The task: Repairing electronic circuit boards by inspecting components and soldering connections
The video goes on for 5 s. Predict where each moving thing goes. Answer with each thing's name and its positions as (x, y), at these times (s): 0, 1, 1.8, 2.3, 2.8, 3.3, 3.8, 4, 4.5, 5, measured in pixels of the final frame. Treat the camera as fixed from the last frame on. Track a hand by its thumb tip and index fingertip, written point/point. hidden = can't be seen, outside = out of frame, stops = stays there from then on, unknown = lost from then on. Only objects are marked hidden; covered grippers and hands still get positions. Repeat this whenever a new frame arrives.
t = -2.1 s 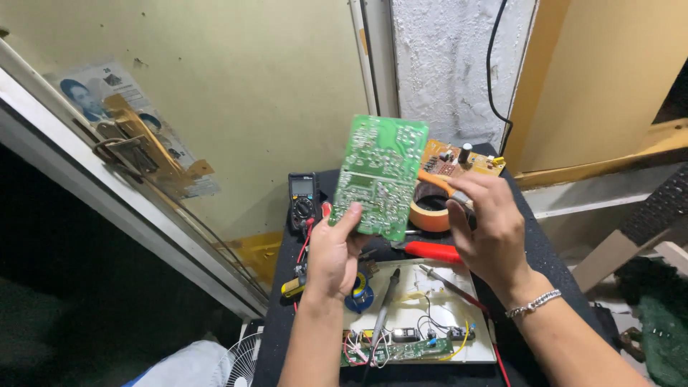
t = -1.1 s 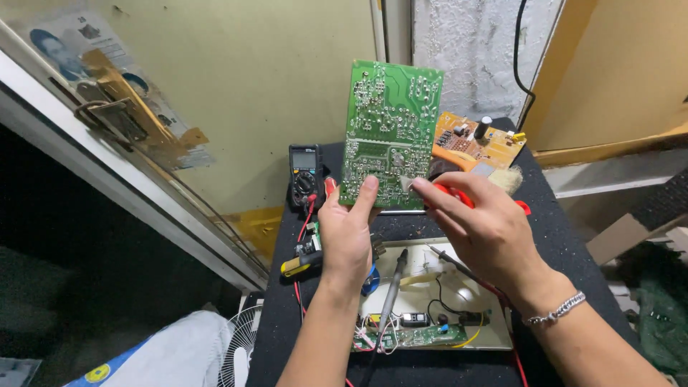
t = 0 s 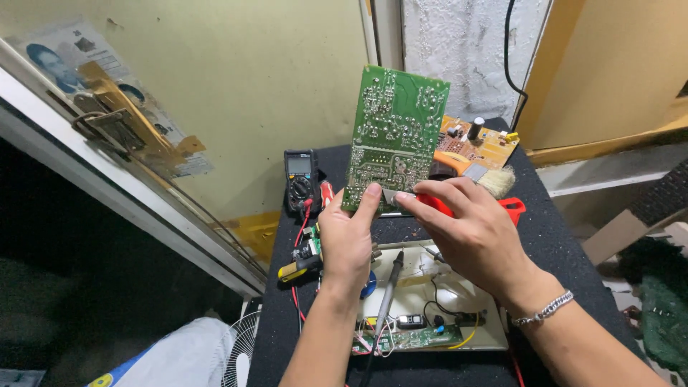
left hand: (387, 179)/(388, 188) (386, 180)/(388, 188) (370, 185)/(371, 189) (382, 180)/(384, 185) (386, 181)/(385, 187) (388, 183)/(388, 184) (383, 181)/(386, 185) stops

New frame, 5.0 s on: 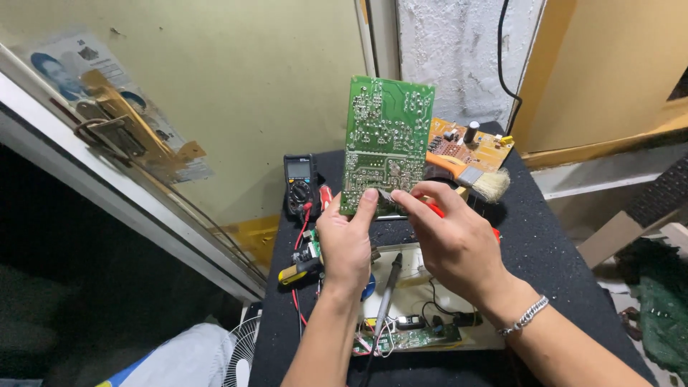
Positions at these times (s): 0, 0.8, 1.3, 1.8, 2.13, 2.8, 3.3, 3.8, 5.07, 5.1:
large green circuit board: (388, 146) (393, 148) (392, 148) (389, 150) (384, 150) (400, 198) (402, 222) (413, 236) (419, 254) (419, 254)
red utility knife: (437, 211) (422, 202) (434, 206) (432, 215) (451, 222) (482, 235) stops
left hand: (377, 184)/(380, 188) (385, 186)/(387, 191) (384, 188)/(385, 189) (382, 188)/(382, 190) (373, 184)/(374, 192) (384, 220)/(382, 225) (392, 239)/(389, 252) (397, 267)/(388, 265) (368, 301)/(356, 259) (368, 302)/(355, 261)
right hand: (413, 212)/(395, 198) (420, 206)/(404, 186) (418, 210)/(400, 192) (409, 213)/(392, 202) (451, 186)/(444, 160) (468, 173)/(472, 158) (573, 142)/(557, 137) (610, 258)/(590, 255) (596, 301)/(580, 313) (602, 303)/(587, 315)

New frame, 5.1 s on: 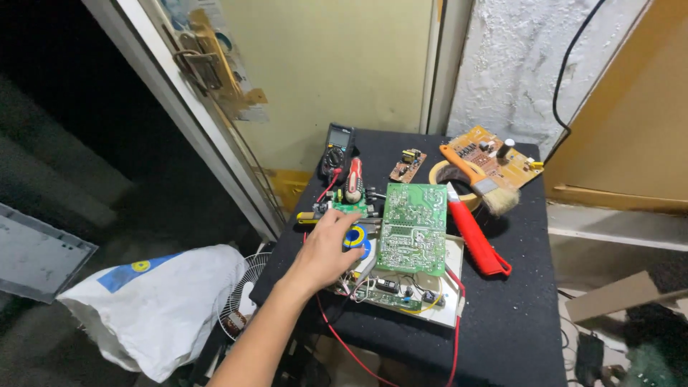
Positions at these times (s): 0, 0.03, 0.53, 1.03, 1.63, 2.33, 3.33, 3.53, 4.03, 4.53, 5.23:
blue and yellow solder spool: (356, 240) (356, 241) (319, 225) (303, 244) (346, 274) (355, 277) (339, 261) stops
orange soldering iron: hidden hidden hidden (665, 311) (510, 253) (449, 240) (507, 247) (505, 248) (498, 249) stops
left hand: (359, 253)/(360, 219) (358, 253)/(359, 220) (327, 223)/(317, 205) (304, 230)/(308, 227) (356, 263)/(357, 264) (368, 273)/(369, 271) (354, 255)/(344, 257) stops
right hand: (568, 332)/(549, 338) (573, 336)/(554, 341) (574, 330)/(562, 336) outside/(683, 315) (498, 261)/(501, 236) (433, 248)/(433, 234) (515, 237)/(512, 245) (516, 238)/(509, 245) (508, 237)/(500, 243) stops

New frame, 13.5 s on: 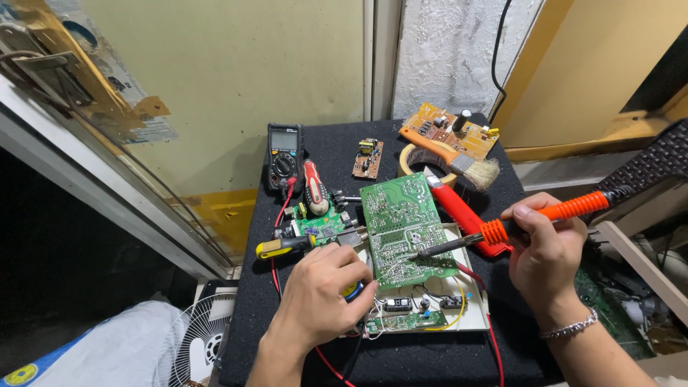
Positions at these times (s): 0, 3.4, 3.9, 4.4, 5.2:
large green circuit board: (407, 230) (407, 230) (407, 230) (407, 230) (371, 209)
blue and yellow solder spool: (354, 289) hidden hidden (232, 335) (222, 341)
orange soldering iron: (511, 227) (501, 252) (467, 258) (506, 271) hidden
right hand: (520, 212)/(510, 219) (508, 250)/(498, 265) (479, 254)/(474, 263) (533, 278)/(520, 277) (407, 204)/(407, 174)

